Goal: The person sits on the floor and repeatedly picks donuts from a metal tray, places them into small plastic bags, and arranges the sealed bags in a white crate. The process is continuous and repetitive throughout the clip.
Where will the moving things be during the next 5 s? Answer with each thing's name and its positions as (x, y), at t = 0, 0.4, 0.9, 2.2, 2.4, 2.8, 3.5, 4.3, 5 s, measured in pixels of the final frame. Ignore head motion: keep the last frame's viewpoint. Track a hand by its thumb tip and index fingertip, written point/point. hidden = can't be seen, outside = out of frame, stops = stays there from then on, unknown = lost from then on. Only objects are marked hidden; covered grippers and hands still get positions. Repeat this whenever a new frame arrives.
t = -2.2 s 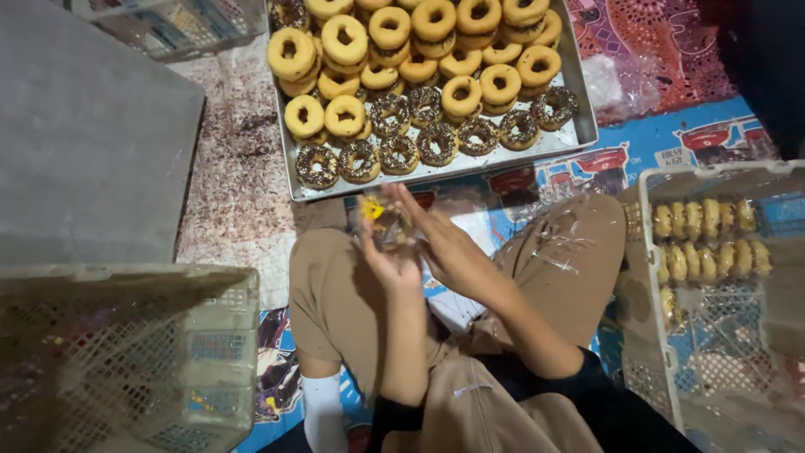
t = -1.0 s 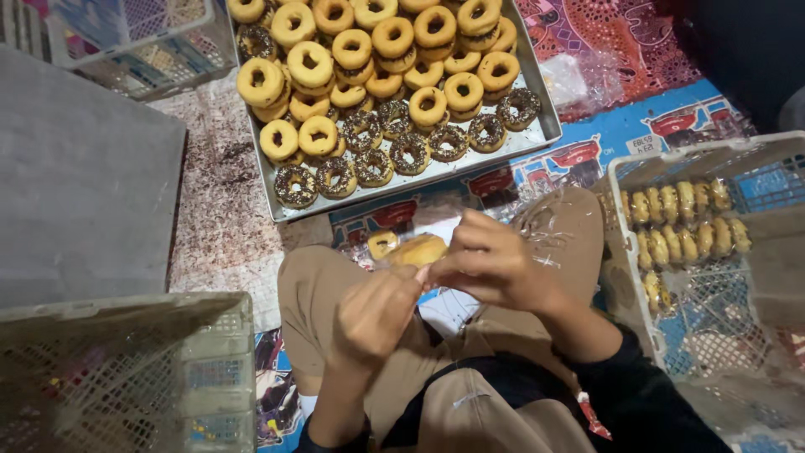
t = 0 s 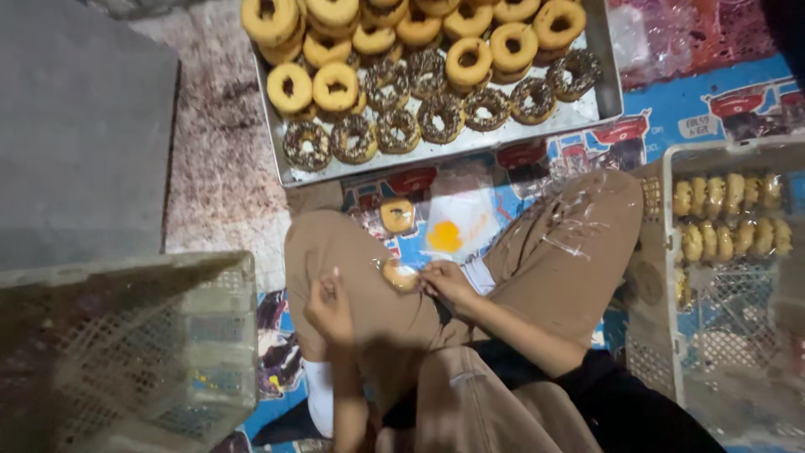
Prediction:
chocolate-topped donut in clear bag: (400, 274) (439, 248) hidden hidden hidden (388, 242) stops
golden donut with chocolate topping: (468, 59) (468, 59) (468, 59) (421, 242) (395, 222) (432, 263) (463, 283) (422, 282) (353, 268)
clear plastic bag with yellow logo: hidden hidden (447, 234) (384, 212) (388, 224) (429, 264) (463, 288) (422, 286) (355, 269)
left hand: (337, 272)/(334, 283) (399, 274)/(395, 259) (430, 225)/(397, 195) (360, 210)/(387, 193) (362, 217)/(366, 189) (410, 238)/(413, 211) (459, 310)/(460, 303) (424, 309)/(426, 296) (325, 258)/(311, 250)
right hand: (420, 281)/(421, 290) (434, 246)/(442, 245) (447, 220)/(447, 220) (431, 266)/(459, 203) (432, 249)/(424, 193) (447, 270)/(429, 237) (458, 291)/(466, 286) (447, 301)/(437, 296) (384, 240)/(384, 234)

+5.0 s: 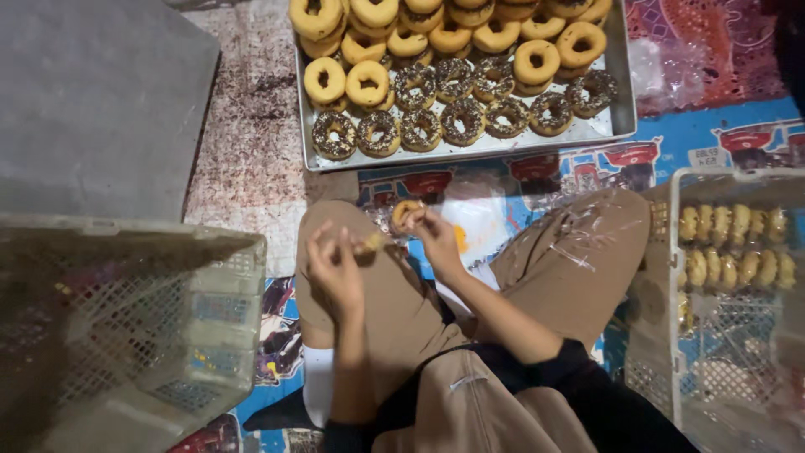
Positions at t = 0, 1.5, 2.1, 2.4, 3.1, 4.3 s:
bagged donut: hidden hidden (460, 216) (751, 288) hidden hidden
chocolate-topped donut in clear bag: (406, 215) hidden (467, 210) (775, 282) hidden hidden
golden donut with chocolate topping: (370, 244) (401, 221) (462, 211) (789, 278) hidden hidden
clear plastic bag with yellow logo: (372, 244) (401, 224) (462, 211) (789, 278) hidden hidden
clear plastic bag with yellow logo: hidden hidden hidden (478, 229) (478, 229) (483, 201)
left hand: (346, 229)/(333, 221) (388, 246)/(368, 241) (444, 220)/(437, 207) (554, 275)/(557, 246) (446, 250)/(451, 242) (512, 232)/(516, 224)
right hand: (402, 220)/(401, 215) (400, 226)/(413, 227) (449, 222)/(468, 189) (717, 289)/(778, 276) (733, 262)/(751, 271) (499, 235)/(492, 216)

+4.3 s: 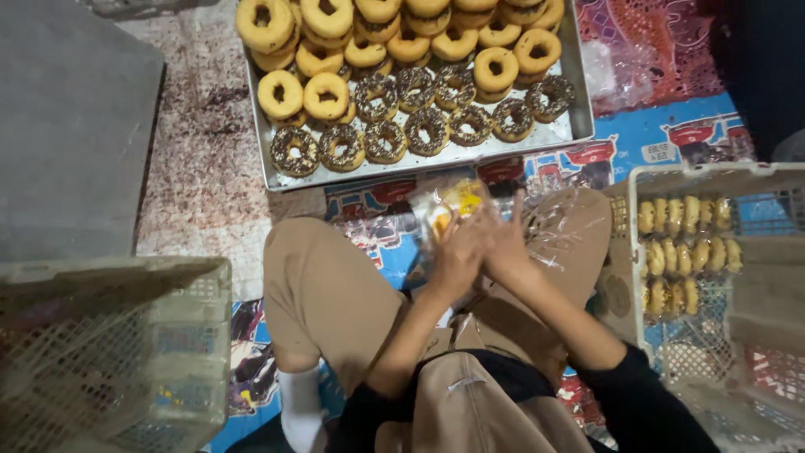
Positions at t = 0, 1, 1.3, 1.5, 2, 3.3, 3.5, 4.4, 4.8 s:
golden donut with chocolate topping: (496, 68) (421, 250) (403, 239) (374, 225) (486, 321) (362, 282) (382, 230) (393, 220) (393, 220)
clear plastic bag with yellow logo: (453, 208) (356, 222) (396, 236) (371, 223) (487, 315) (362, 285) (381, 233) (392, 220) (392, 220)
clear plastic bag with yellow logo: hidden hidden hidden hidden hidden (451, 224) (451, 224) (491, 194) (339, 234)
left hand: (483, 239)/(486, 230) (333, 217)/(350, 202) (381, 239)/(366, 192) (391, 226)/(350, 187) (464, 278)/(459, 269) (341, 288)/(338, 292) (361, 232)/(352, 233) (512, 248)/(514, 229) (311, 229)/(323, 227)
right hand: (470, 240)/(462, 222) (435, 266)/(466, 203) (423, 255)/(447, 193) (425, 264)/(444, 202) (504, 264)/(506, 219) (393, 268)/(394, 277) (482, 164)/(486, 143) (491, 236)/(486, 202) (530, 69)/(535, 45)

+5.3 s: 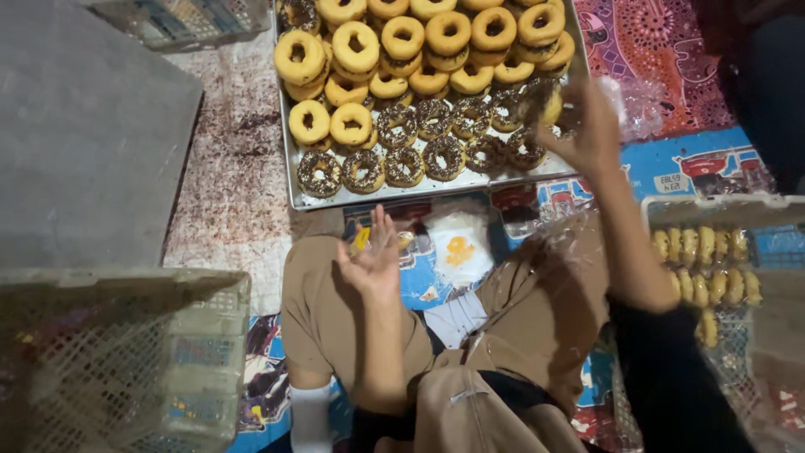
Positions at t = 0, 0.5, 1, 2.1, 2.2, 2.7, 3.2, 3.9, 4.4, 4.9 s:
golden donut with chocolate topping: (543, 106) (393, 251) (475, 320) (364, 277) (369, 301) (400, 231) stops
yellow donut with chocolate topping: (351, 125) (351, 125) (351, 125) (351, 125) (351, 125) (351, 125) (351, 125) (332, 130) (376, 262) hidden
clear plastic bag with yellow logo: (366, 239) (385, 245) (475, 312) (364, 277) (369, 302) (400, 233) stops
clear plastic bag with yellow logo: hidden hidden hidden (461, 251) (461, 251) (454, 252) (449, 253) (276, 273) (361, 263) (434, 299)
left hand: (342, 244)/(362, 226) (373, 248)/(362, 213) (456, 277)/(450, 269) (348, 275)/(345, 279) (348, 299)/(344, 307) (387, 234)/(378, 230) (481, 260)/(470, 240) (261, 286)/(275, 273) (344, 258)/(353, 234) (423, 260)/(422, 241)
right hand: (530, 132)/(554, 90) (431, 274)/(437, 217) (485, 278)/(476, 246) (392, 266)/(392, 271) (388, 299)/(392, 308) (444, 228)/(447, 225) (469, 273)/(456, 255) (334, 132)/(333, 117) (400, 284)/(411, 223) (458, 306)/(436, 272)

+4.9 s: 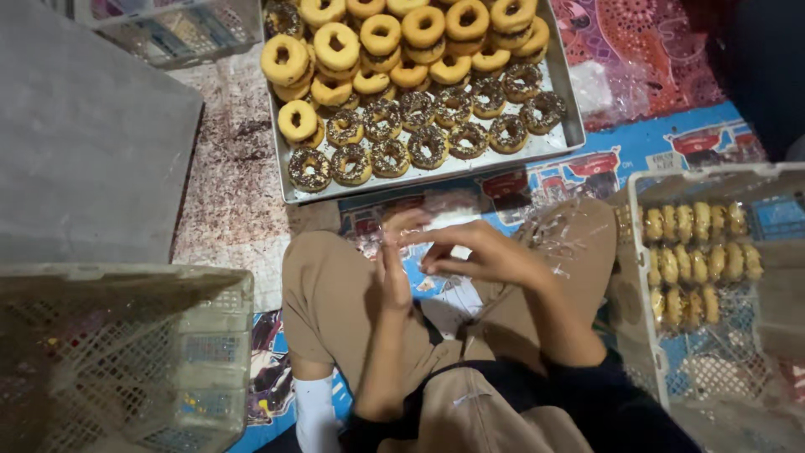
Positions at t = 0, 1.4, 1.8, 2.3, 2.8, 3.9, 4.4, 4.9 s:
golden donut with chocolate topping: hidden hidden hidden (363, 325) (699, 263) hidden hidden hidden
golden donut with chocolate topping: (393, 223) (393, 223) (387, 223) (363, 308) (713, 262) hidden hidden hidden
yellow donut with chocolate topping: hidden (371, 299) (384, 236) (359, 292) (735, 259) hidden hidden hidden
clear plastic bag with yellow logo: hidden hidden hidden (363, 325) (699, 263) hidden hidden hidden
clear plastic bag with yellow logo: (393, 224) (393, 224) (387, 223) (363, 307) (713, 262) hidden hidden hidden
clear plastic bag with yellow logo: (405, 255) (369, 297) (382, 233) (368, 280) (747, 255) hidden hidden hidden
clear plastic bag with yellow logo: hidden hidden hidden (462, 233) (462, 233) (461, 253) (472, 236) (258, 261)
left hand: (403, 232)/(403, 215) (357, 308)/(357, 316) (384, 226)/(380, 236) (379, 320)/(339, 276) (473, 318)/(464, 269) (400, 302)/(397, 283) (474, 232)/(477, 226) (247, 262)/(237, 256)
right hand: (437, 272)/(414, 241) (391, 298)/(397, 308) (394, 222)/(408, 223) (373, 333)/(353, 278) (684, 268)/(731, 251) (450, 231)/(453, 224) (473, 248)/(463, 234) (294, 164)/(273, 148)

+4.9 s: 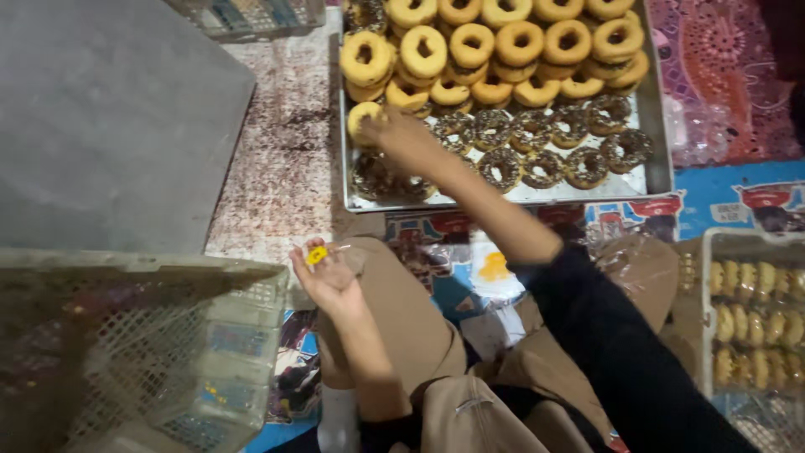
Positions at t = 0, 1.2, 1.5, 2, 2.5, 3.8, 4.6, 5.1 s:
yellow donut with chocolate topping: (366, 123) (493, 270) (557, 300) (511, 311) (415, 286) (438, 248) (438, 248) hidden
chocolate sprinkle donut: (413, 180) (413, 180) (413, 180) (413, 180) (413, 180) (413, 180) (419, 172) (467, 280)
clear plastic bag with yellow logo: (322, 255) (490, 274) (565, 306) (521, 313) (417, 286) (438, 249) (438, 249) hidden
clear plastic bag with yellow logo: hidden hidden hidden (534, 264) (534, 264) (513, 238) (346, 263) (426, 262)
left hand: (313, 256)/(301, 247) (473, 259)/(458, 240) (550, 299)/(543, 294) (514, 305)/(517, 307) (401, 278)/(397, 283) (507, 247)/(495, 238) (317, 258)/(330, 248) (390, 248)/(398, 226)
right hand: (376, 162)/(358, 142) (514, 294)/(512, 244) (596, 290)/(597, 250) (597, 240)/(599, 222) (446, 270)/(445, 278) (515, 257)/(511, 254) (414, 188)/(420, 134) (482, 308)/(537, 229)

